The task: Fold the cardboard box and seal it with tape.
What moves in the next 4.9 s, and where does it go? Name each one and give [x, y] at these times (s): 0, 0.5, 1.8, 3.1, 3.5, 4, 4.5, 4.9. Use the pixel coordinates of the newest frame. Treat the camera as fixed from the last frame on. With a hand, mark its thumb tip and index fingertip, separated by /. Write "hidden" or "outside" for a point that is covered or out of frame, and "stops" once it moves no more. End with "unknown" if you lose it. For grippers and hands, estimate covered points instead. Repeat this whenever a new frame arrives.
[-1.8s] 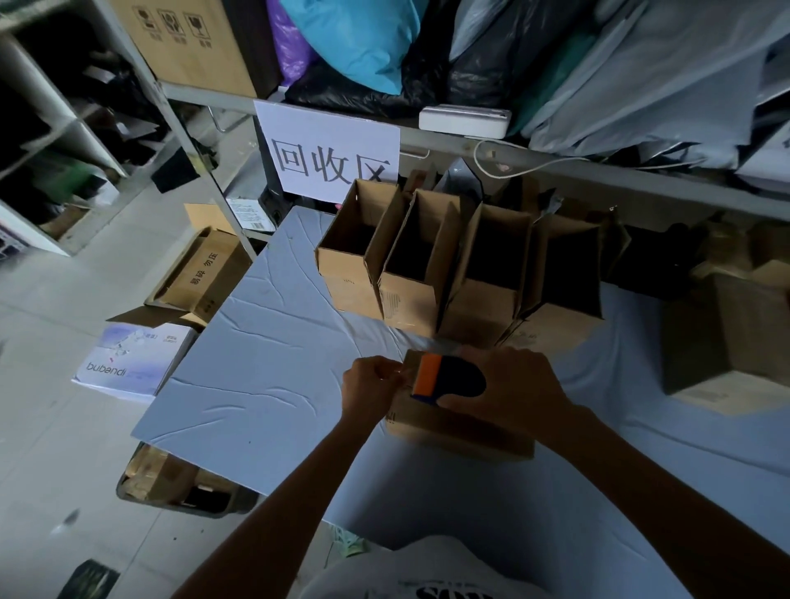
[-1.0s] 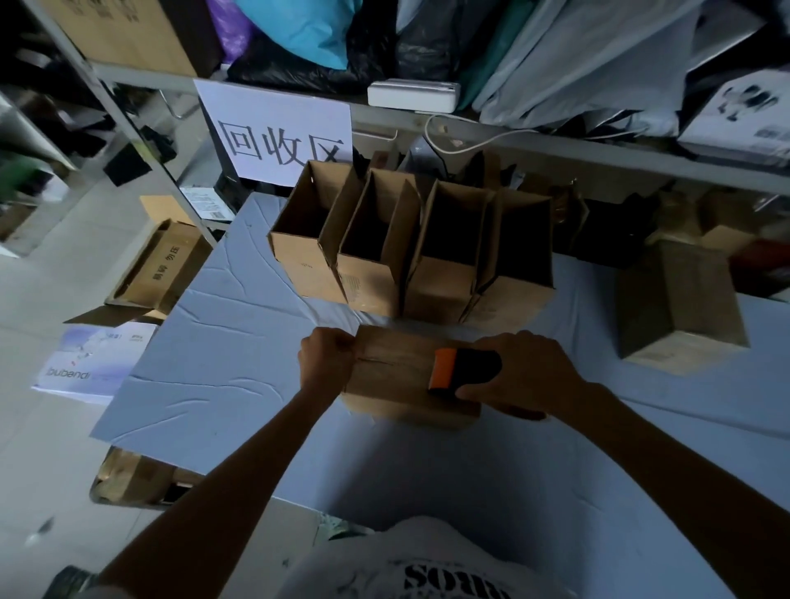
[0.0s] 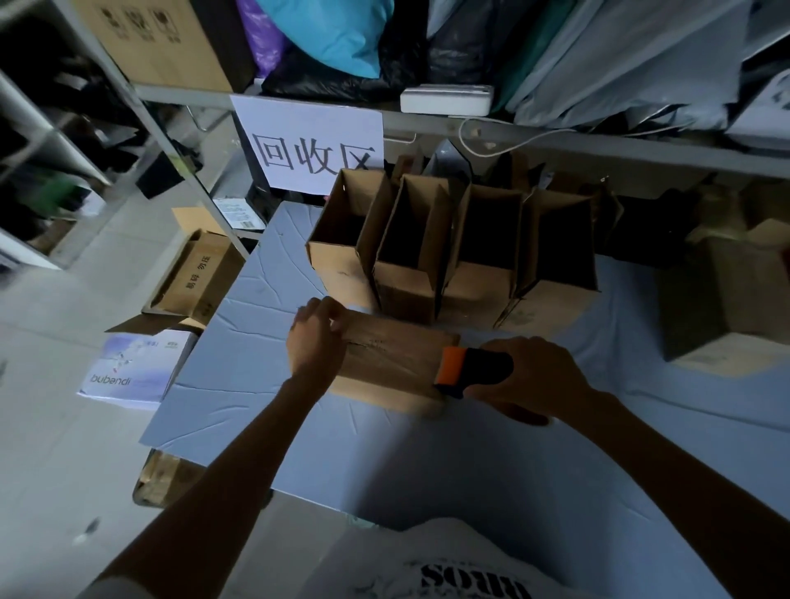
small brown cardboard box: [388, 363] [389, 369] [400, 359] [388, 362] [389, 365] [386, 369] [388, 407] [404, 414]
orange and blue tape dispenser: [475, 371] [481, 355] [554, 387] [519, 398] [532, 417] stops
left hand: [335, 322]/[342, 312] [343, 338]/[362, 333] [439, 372]/[439, 353] [435, 375]/[437, 357] [437, 372]/[439, 357] [431, 362]/[438, 346] [408, 378]/[396, 319] [410, 389]/[388, 331]
right hand: [465, 390]/[479, 346] [472, 375]/[487, 326] [540, 413]/[543, 383] [518, 431]/[523, 386] [472, 372]/[468, 387] [449, 359]/[459, 367] [458, 365]/[451, 363] [467, 373]/[468, 364]

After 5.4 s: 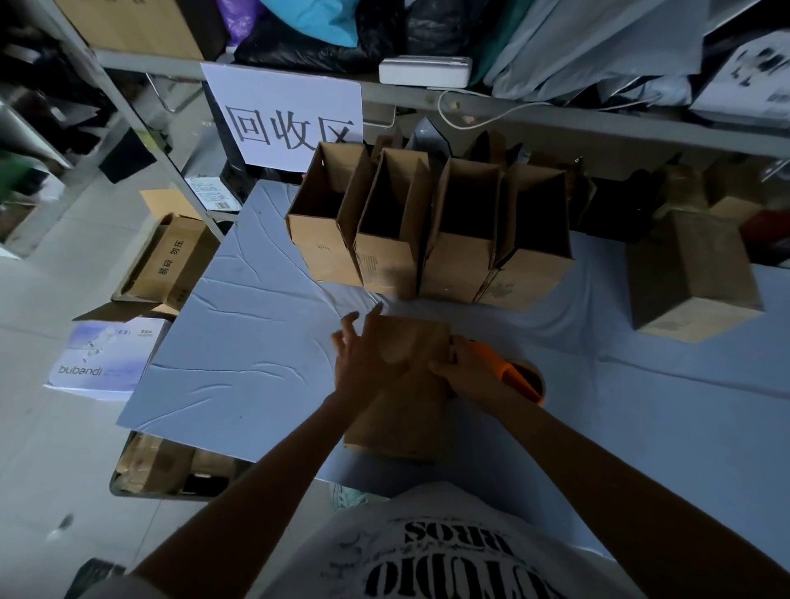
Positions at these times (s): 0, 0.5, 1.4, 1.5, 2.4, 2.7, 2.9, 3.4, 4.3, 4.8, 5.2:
small brown cardboard box: [400, 388] [402, 385] [383, 391] stops
orange and blue tape dispenser: [506, 372] [502, 368] [513, 327] [515, 321] [481, 323] [474, 320] [479, 318] [478, 309] [540, 338] [533, 335] [526, 334]
left hand: [412, 359]/[379, 303] [452, 383]/[406, 321] unknown
right hand: [427, 360]/[435, 344] [478, 390]/[508, 365] unknown

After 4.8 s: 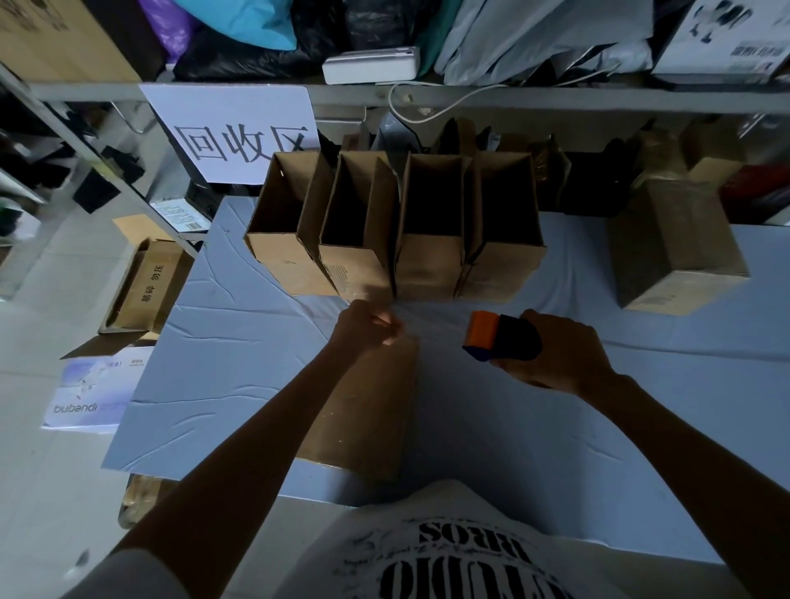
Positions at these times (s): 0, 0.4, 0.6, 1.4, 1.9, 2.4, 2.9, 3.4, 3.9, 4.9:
small brown cardboard box: [364, 405] [364, 405] [364, 405] [368, 402] [384, 396] [370, 394] [333, 384] [338, 381] stops
orange and blue tape dispenser: [502, 337] [496, 337] [495, 337] [492, 347] [498, 343] [447, 327] [395, 308] [441, 335] [422, 335] [481, 354]
left hand: [395, 332]/[396, 326] [397, 335]/[400, 330] [402, 331]/[399, 327] [392, 332]/[371, 307] [411, 366]/[363, 306] [381, 352]/[363, 312] [400, 358]/[339, 291] [396, 356]/[338, 294] [401, 355]/[340, 296] [396, 343]/[330, 295]
right hand: [494, 362]/[521, 335] [490, 362]/[517, 337] [489, 364]/[515, 338] [485, 370]/[514, 346] [485, 366]/[515, 343] [431, 343]/[465, 325] [377, 322]/[417, 294] [429, 351]/[463, 334] [412, 352]/[442, 329] [470, 373]/[485, 336]

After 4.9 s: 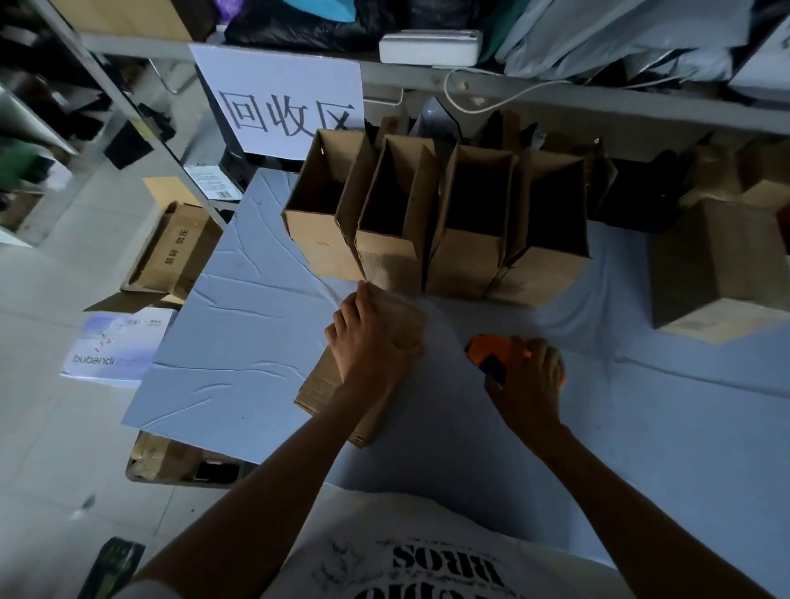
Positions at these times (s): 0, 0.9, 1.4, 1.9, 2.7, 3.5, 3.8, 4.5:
small brown cardboard box: [362, 364] [428, 355] [420, 359] [417, 354] [423, 352] [420, 351] [428, 329] [421, 302]
orange and blue tape dispenser: [512, 361] [508, 381] [503, 404] stops
left hand: [424, 338]/[363, 282] [408, 310]/[405, 297] [393, 303]/[389, 298] [391, 300]/[374, 281] [394, 280]/[390, 274] [376, 276]/[385, 268] [381, 284]/[397, 284] [384, 362]/[352, 262]
right hand: [494, 376]/[514, 341] [473, 330]/[480, 314] [459, 317]/[463, 314] [453, 303]/[484, 281] [452, 292]/[448, 284] [418, 326]/[445, 273] [470, 288]/[468, 288] [496, 303]/[491, 313]

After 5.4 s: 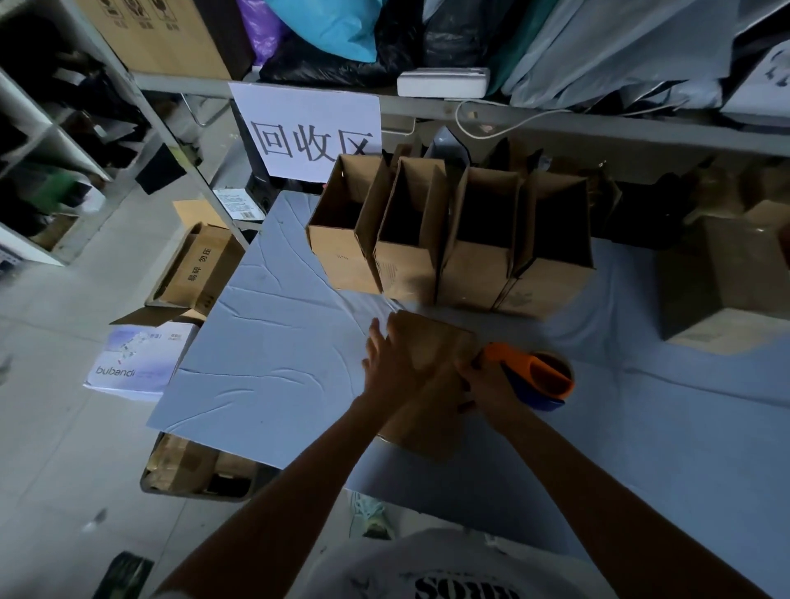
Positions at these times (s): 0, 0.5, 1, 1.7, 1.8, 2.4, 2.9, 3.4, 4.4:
small brown cardboard box: [426, 383] [407, 385] [398, 388] stops
orange and blue tape dispenser: [527, 374] [528, 353] [537, 323] [547, 348] [549, 350] [547, 369] [570, 362] [575, 343] [569, 302]
left hand: [436, 362]/[391, 314] [454, 394]/[402, 330] [468, 373]/[442, 296] [466, 353]/[474, 344] [461, 352]/[466, 346] [458, 341]/[462, 333] [459, 335]/[456, 339] [468, 327]/[472, 335] [409, 311]/[417, 318]
right hand: [455, 358]/[454, 355] [503, 402]/[544, 374] [514, 363]/[525, 349] [505, 367]/[503, 329] [502, 374]/[499, 331] [506, 380]/[503, 334] [508, 391]/[522, 346] [516, 375]/[519, 329] [530, 360]/[555, 333]

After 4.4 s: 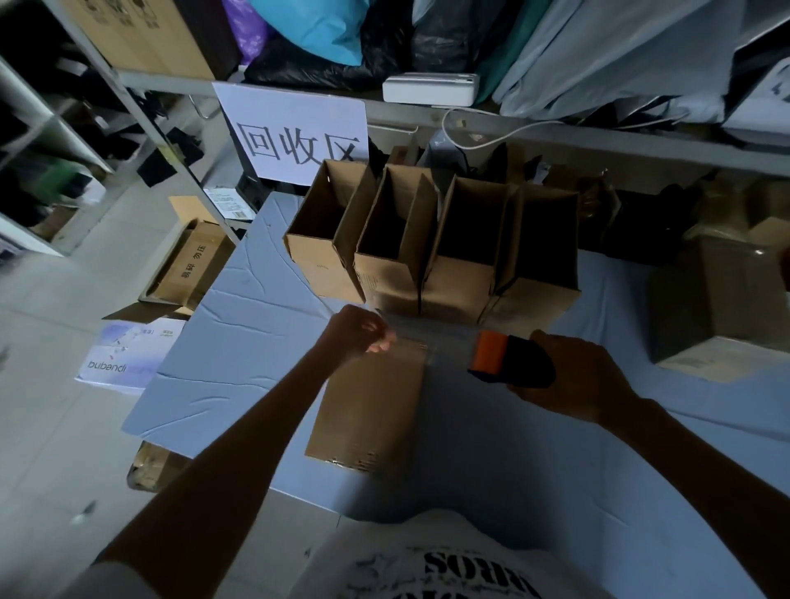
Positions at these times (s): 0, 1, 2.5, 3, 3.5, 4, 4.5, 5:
small brown cardboard box: [370, 405] [370, 405] [370, 405] [370, 405] [370, 405] [382, 409] [392, 408] [367, 401]
orange and blue tape dispenser: [511, 359] [511, 351] [509, 342] [512, 346] [512, 345] [510, 355] [495, 353] [426, 334]
left hand: [384, 327]/[391, 335] [406, 330]/[406, 328] [405, 320]/[408, 323] [407, 332]/[413, 331] [410, 337]/[411, 331] [419, 349]/[372, 311] [425, 387]/[388, 325] [394, 357]/[362, 316]
right hand: [506, 385]/[532, 358] [510, 375]/[537, 352] [507, 366]/[535, 342] [511, 370]/[538, 344] [511, 369]/[537, 344] [506, 382]/[535, 353] [487, 378]/[494, 324] [412, 355]/[434, 317]

